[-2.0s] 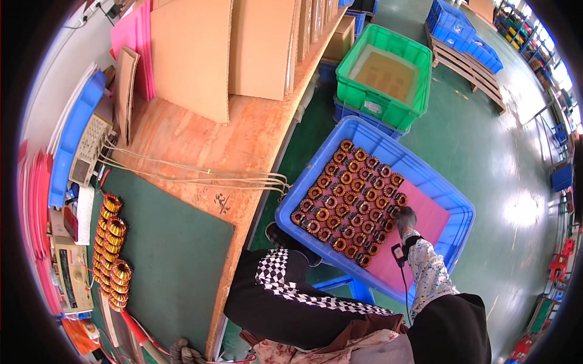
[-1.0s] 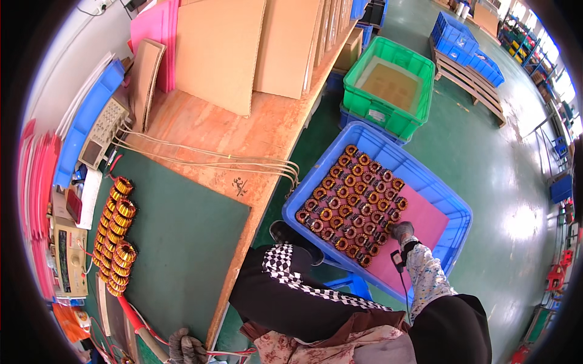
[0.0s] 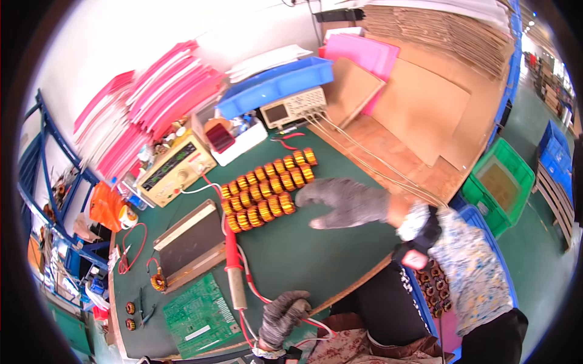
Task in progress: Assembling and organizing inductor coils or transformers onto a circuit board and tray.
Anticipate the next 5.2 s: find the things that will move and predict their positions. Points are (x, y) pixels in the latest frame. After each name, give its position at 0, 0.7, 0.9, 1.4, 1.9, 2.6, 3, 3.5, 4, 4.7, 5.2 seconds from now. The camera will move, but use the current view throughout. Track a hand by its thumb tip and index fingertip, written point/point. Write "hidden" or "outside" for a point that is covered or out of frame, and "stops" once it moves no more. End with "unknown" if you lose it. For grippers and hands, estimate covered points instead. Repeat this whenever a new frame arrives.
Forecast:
first bunch of copper toroid coils: (277, 206) (277, 221) (318, 232) (461, 257) (472, 289) (472, 288) (443, 323) (427, 331) (428, 328) (435, 325) (434, 324)
left hand: (300, 303)/(304, 296) (302, 305)/(309, 297) (300, 309)/(305, 300) (282, 303)/(283, 295) (275, 306)/(275, 293) (272, 308)/(271, 295) (270, 302)/(269, 294) (285, 306)/(293, 296) (286, 307)/(286, 295) (292, 305)/(288, 296) (289, 302)/(285, 295)
right hand: (313, 227)/(303, 205) (274, 227)/(271, 206) (309, 207)/(306, 219) (467, 238)/(453, 247) (480, 278)/(474, 284) (477, 282)/(472, 285) (435, 328)/(443, 323) (421, 340)/(429, 331) (421, 333)/(429, 333) (433, 334)/(438, 323) (426, 332)/(438, 323)

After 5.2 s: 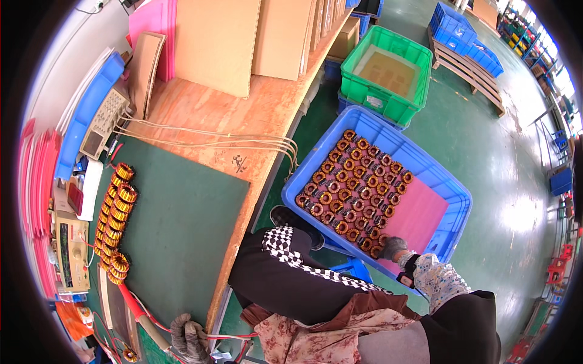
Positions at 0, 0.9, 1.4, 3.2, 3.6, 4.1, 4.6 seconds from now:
second bunch of copper toroid coils: (118, 268) (118, 268) (117, 277) (392, 227) (401, 216) (401, 217) (407, 208)
left hand: (189, 326)/(186, 317) (200, 320)/(198, 311) (208, 321)/(205, 308) (187, 324)/(187, 315) (188, 324)/(185, 316) (192, 327)/(180, 313) (188, 325)/(186, 317)
right hand: (378, 253)/(387, 237) (316, 234)/(327, 219) (134, 282)/(112, 265) (391, 237)/(390, 224) (394, 225)/(399, 212) (398, 223)/(401, 213) (407, 215)/(412, 206)

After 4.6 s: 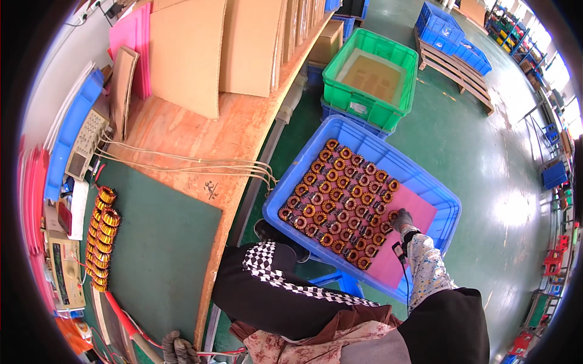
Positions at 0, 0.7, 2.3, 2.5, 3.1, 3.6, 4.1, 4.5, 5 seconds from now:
third bunch of copper toroid coils: (109, 224) (109, 224) (109, 224) (109, 224) (109, 224) (109, 224) (109, 224) (116, 224) (119, 234)
left hand: (179, 343)/(177, 336) (186, 347)/(175, 337) (178, 343)/(175, 335) (176, 342)/(177, 335) (184, 349)/(177, 339) (177, 343)/(178, 335) (195, 340)/(192, 331) (192, 347)/(188, 333) (189, 349)/(187, 339)
right hand: (394, 222)/(399, 212) (386, 232)/(396, 230) (393, 214)/(396, 215) (395, 215)/(398, 213) (376, 247)/(381, 251) (377, 235)/(383, 236) (219, 276)/(213, 255) (124, 235)/(106, 219) (111, 230)/(114, 225)

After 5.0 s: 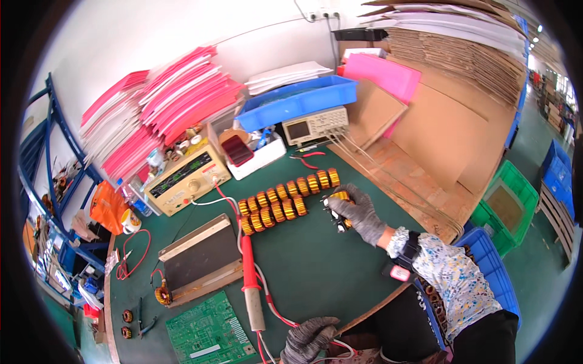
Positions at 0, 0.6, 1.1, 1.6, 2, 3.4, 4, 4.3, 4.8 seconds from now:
third bunch of copper toroid coils: (339, 210) (474, 272) (480, 318) (479, 315) (483, 320) outside (444, 347) hidden hidden
single yellow copper-wound toroid coil: (300, 206) (300, 206) (300, 206) (300, 206) (300, 206) (300, 206) (300, 206) (300, 206) (314, 226)
left hand: (329, 329)/(334, 320) (311, 325)/(311, 318) (303, 331)/(311, 316) (307, 318)/(302, 313) (310, 317)/(304, 314) (310, 325)/(307, 319) (313, 325)/(310, 317) (322, 328)/(322, 320) (335, 330)/(337, 320)
right hand: (333, 203)/(331, 201) (478, 257)/(466, 257) (474, 325)/(481, 313) (474, 322)/(479, 309) (483, 317)/(489, 317) outside (458, 309)/(461, 309) (421, 291)/(418, 286) (281, 224)/(270, 201)

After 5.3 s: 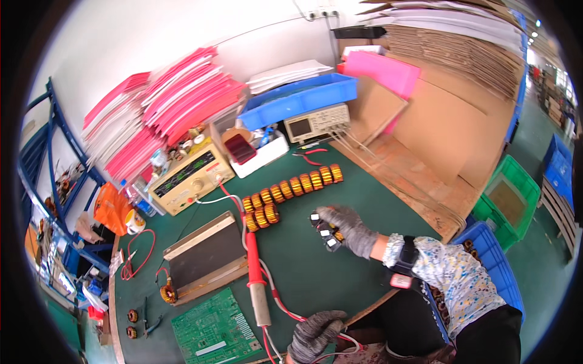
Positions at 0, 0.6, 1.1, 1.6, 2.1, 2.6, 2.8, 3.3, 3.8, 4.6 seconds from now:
fourth bunch of copper toroid coils: (325, 229) (427, 253) (394, 272) (348, 288) (353, 289) (349, 286) (349, 284) (351, 288) (366, 281) (468, 336)
single yellow copper-wound toroid coil: (334, 241) (428, 268) (399, 287) (357, 301) (354, 301) (346, 298) (341, 303) (325, 299) (322, 298) (333, 298)
left hand: (339, 324)/(342, 315) (326, 315)/(326, 308) (360, 328)/(357, 310) (357, 312)/(357, 296) (347, 305)/(349, 288) (343, 304)/(338, 280) (340, 304)/(334, 280) (327, 302)/(322, 283) (322, 300)/(317, 281) (330, 298)/(319, 279)
right hand: (321, 212)/(319, 216) (435, 237)/(426, 245) (405, 250)/(394, 260) (354, 273)/(345, 283) (346, 291)/(342, 284) (349, 284)/(339, 280) (353, 277)/(339, 280) (359, 273)/(345, 277) (377, 264)/(359, 275) (468, 324)/(465, 328)

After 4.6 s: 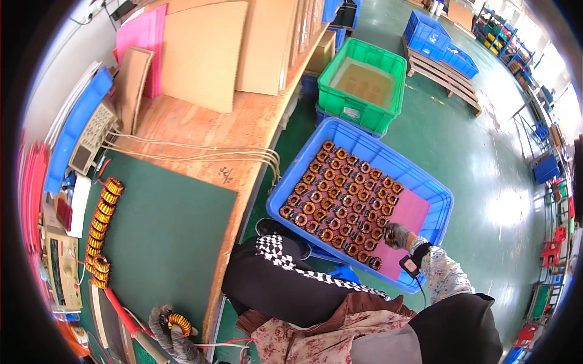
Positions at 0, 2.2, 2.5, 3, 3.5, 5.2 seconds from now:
fourth bunch of copper toroid coils: (391, 236) (379, 245) (381, 240) hidden hidden hidden
single yellow copper-wound toroid coil: (179, 324) (180, 328) (180, 328) (180, 328) (180, 328) (190, 322)
green-handled pliers: hidden hidden hidden hidden outside (207, 327)
left hand: (171, 329)/(160, 310) (174, 344)/(159, 332) outside/(160, 360) outside outside (195, 320)/(180, 309)
right hand: (383, 224)/(382, 229) (380, 240)/(386, 241) (382, 238)/(383, 237) (344, 187)/(343, 180) (213, 260)/(205, 260) (251, 314)/(214, 288)

